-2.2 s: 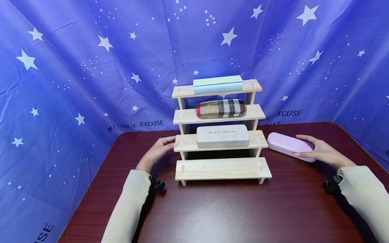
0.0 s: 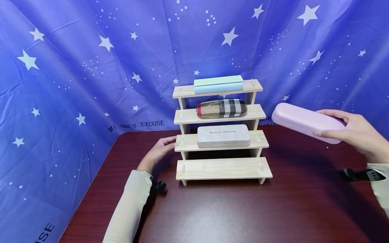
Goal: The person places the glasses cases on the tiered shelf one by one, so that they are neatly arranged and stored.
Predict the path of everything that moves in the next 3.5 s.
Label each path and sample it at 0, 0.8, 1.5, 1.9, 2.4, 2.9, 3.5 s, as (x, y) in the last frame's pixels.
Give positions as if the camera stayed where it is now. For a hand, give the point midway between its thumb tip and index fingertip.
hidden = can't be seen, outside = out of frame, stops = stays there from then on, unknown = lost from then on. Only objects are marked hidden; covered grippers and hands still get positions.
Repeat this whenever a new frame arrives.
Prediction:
pale pink glasses case: (308, 123) (281, 138) (240, 168) (230, 167) (226, 167) stops
right hand: (322, 123) (293, 138) (251, 168) (240, 167) (235, 167) (235, 165) (239, 166)

